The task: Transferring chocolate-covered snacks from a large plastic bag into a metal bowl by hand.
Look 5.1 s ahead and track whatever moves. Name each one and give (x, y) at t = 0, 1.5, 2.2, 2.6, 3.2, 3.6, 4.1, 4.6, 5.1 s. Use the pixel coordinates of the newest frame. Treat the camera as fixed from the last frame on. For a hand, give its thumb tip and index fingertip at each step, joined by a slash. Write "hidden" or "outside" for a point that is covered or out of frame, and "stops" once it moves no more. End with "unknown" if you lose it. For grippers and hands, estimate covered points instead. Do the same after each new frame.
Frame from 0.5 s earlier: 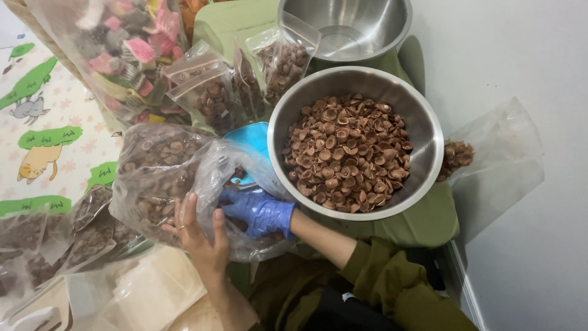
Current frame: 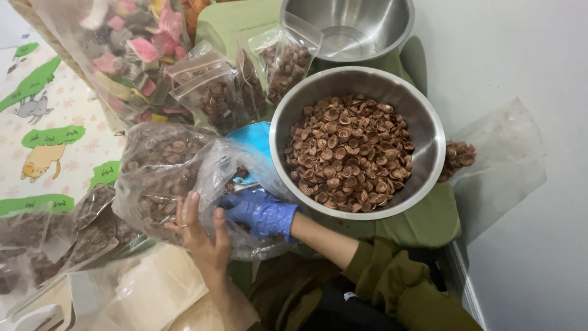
handful of chocolate shell snacks: hidden (246, 213) (251, 208) (327, 146) hidden hidden hidden hidden hidden
right hand: (234, 223)/(219, 217) (253, 229)/(246, 215) (247, 216)/(234, 199) (319, 154)/(321, 122) (280, 224)/(264, 208) (272, 237)/(261, 213) (248, 236)/(224, 210) (268, 239)/(234, 209) (256, 237)/(233, 219)

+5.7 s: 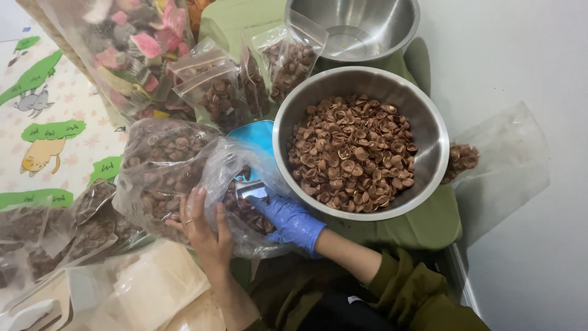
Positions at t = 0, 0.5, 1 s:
right hand: (258, 240)/(244, 194) (260, 232)/(253, 223) (261, 222)/(251, 220)

